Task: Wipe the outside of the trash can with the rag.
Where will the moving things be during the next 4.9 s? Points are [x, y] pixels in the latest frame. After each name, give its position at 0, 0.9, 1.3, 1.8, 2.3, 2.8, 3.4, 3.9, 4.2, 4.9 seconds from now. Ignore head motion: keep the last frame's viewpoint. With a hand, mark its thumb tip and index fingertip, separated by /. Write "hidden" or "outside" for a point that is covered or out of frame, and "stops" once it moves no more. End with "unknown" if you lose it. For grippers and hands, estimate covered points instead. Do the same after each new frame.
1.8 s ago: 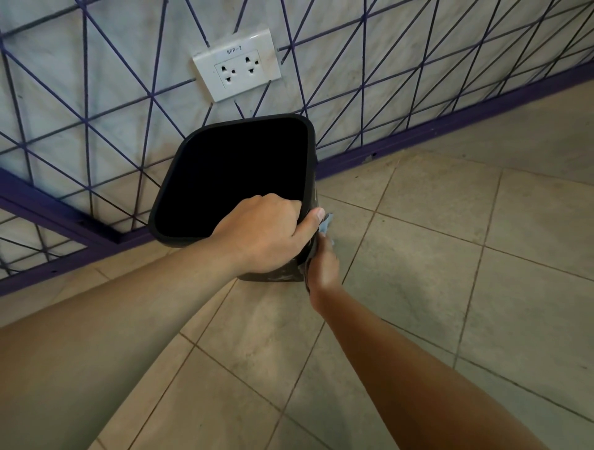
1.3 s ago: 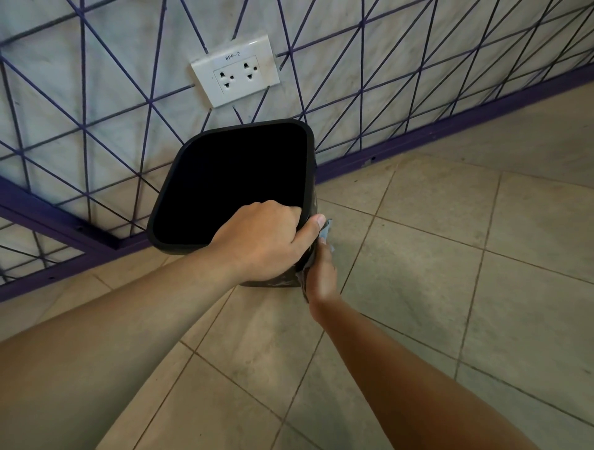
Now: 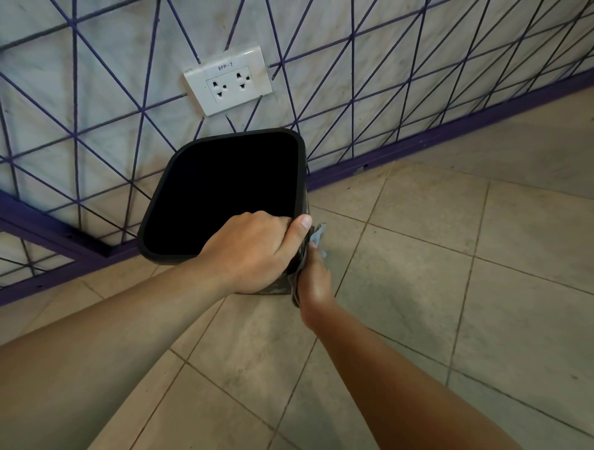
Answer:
blue-gray rag: [315, 241] [315, 226] [312, 222] [313, 218] [314, 220] [315, 224] [316, 222] [314, 224] [313, 215] [313, 225]
left hand: [307, 211]/[288, 253] [303, 204]/[295, 255] [304, 204]/[315, 252] [301, 202]/[282, 253] [303, 203]/[284, 250] [300, 201]/[286, 247] [301, 201]/[287, 245] [299, 200]/[278, 247] stops
right hand: [312, 246]/[304, 243] [309, 232]/[303, 224] [303, 221]/[294, 220] [303, 224]/[294, 221] [304, 223]/[296, 222] [304, 229]/[291, 226] [309, 226]/[299, 219] [305, 227]/[296, 224] [303, 222]/[295, 216] [300, 229]/[296, 220]

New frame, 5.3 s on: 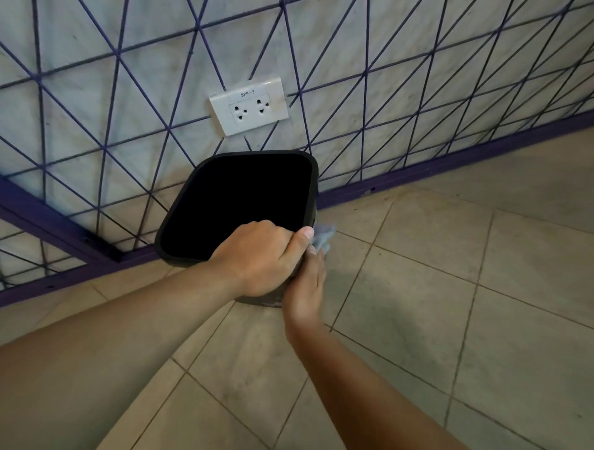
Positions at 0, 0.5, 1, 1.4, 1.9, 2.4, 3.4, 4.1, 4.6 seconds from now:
black plastic trash can: [247, 219] [246, 218] [246, 216] [246, 216] [254, 235] [250, 235] [240, 239] [237, 241] [235, 242]
blue-gray rag: [321, 238] [323, 209] [318, 224] [318, 227] [324, 255] [331, 226] [327, 215] [324, 226] [319, 243]
left hand: [311, 224]/[290, 267] [313, 226]/[302, 253] [303, 221]/[287, 260] [307, 225]/[306, 255] [309, 257]/[294, 280] [310, 249]/[302, 273] [306, 251]/[299, 276] [303, 249]/[294, 283] [301, 252]/[294, 284]
right hand: [311, 240]/[308, 231] [317, 229]/[299, 223] [304, 230]/[302, 213] [307, 241]/[306, 221] [308, 266]/[321, 233] [320, 234]/[328, 216] [317, 223]/[320, 206] [311, 238]/[315, 217] [303, 245]/[305, 230]

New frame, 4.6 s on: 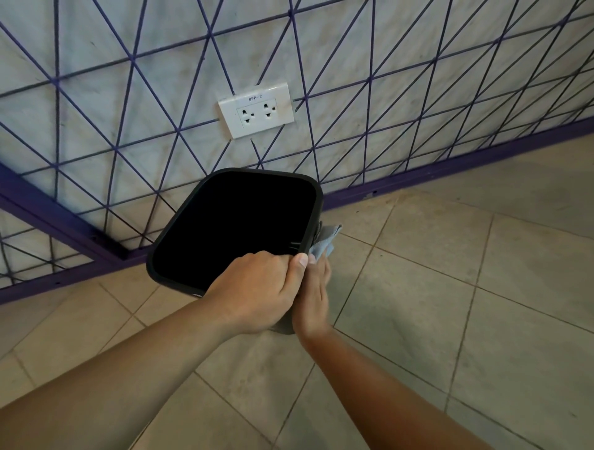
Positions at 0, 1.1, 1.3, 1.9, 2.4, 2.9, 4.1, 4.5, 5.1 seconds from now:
blue-gray rag: [323, 243] [329, 232] [332, 226] [332, 230] [332, 250] [330, 246] [330, 252] [332, 240] [331, 250]
left hand: [307, 252]/[299, 282] [307, 264]/[292, 286] [307, 259]/[295, 279] [306, 262]/[289, 286] [308, 264]/[288, 290] stops
right hand: [308, 245]/[309, 231] [313, 232]/[319, 219] [323, 226]/[322, 215] [325, 223]/[317, 225] [322, 252]/[316, 260] [320, 246]/[322, 239] [327, 256]/[317, 255] [323, 237]/[312, 244] [321, 246]/[315, 253]

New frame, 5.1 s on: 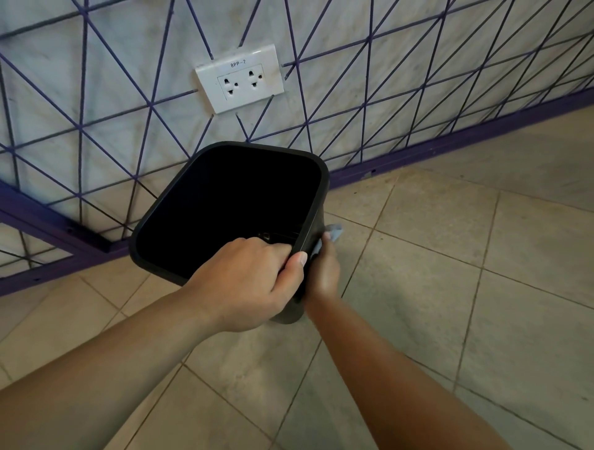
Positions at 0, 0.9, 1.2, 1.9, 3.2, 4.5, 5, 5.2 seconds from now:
blue-gray rag: [329, 236] [329, 233] [330, 237] [332, 229] [331, 228] [332, 231] [336, 230] [344, 241]
left hand: [305, 250]/[283, 285] [306, 246]/[284, 285] [305, 238]/[284, 282] [304, 239]/[286, 282] [305, 245]/[282, 283] [305, 241]/[284, 278] [299, 253]/[271, 285] [279, 270]/[243, 291]
right hand: [318, 231]/[311, 239] [321, 229]/[312, 238] [323, 236]/[313, 241] [324, 233]/[317, 234] [321, 226]/[312, 233] [324, 236]/[315, 237] [341, 226]/[324, 232] [357, 233]/[343, 241]

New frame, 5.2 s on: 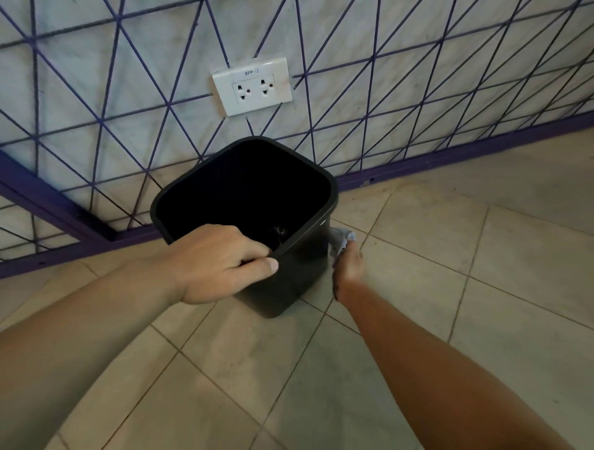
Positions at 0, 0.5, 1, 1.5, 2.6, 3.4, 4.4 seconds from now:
black plastic trash can: [252, 219] [241, 247] [222, 265] [231, 264] [227, 265] [228, 271] [225, 271]
blue-gray rag: [341, 243] [358, 264] [334, 286] [308, 286] [309, 285] [311, 294] [306, 302]
left hand: [279, 261]/[244, 279] [283, 283]/[301, 272] [308, 293]/[288, 290] [315, 304]/[283, 327] [305, 305]/[270, 328] [297, 308]/[263, 340] [296, 306]/[264, 341]
right hand: [353, 237]/[339, 243] [370, 258]/[353, 260] [346, 288]/[333, 286] [300, 292]/[290, 289] [303, 293]/[295, 287] [306, 297]/[302, 290] [300, 306]/[296, 298]

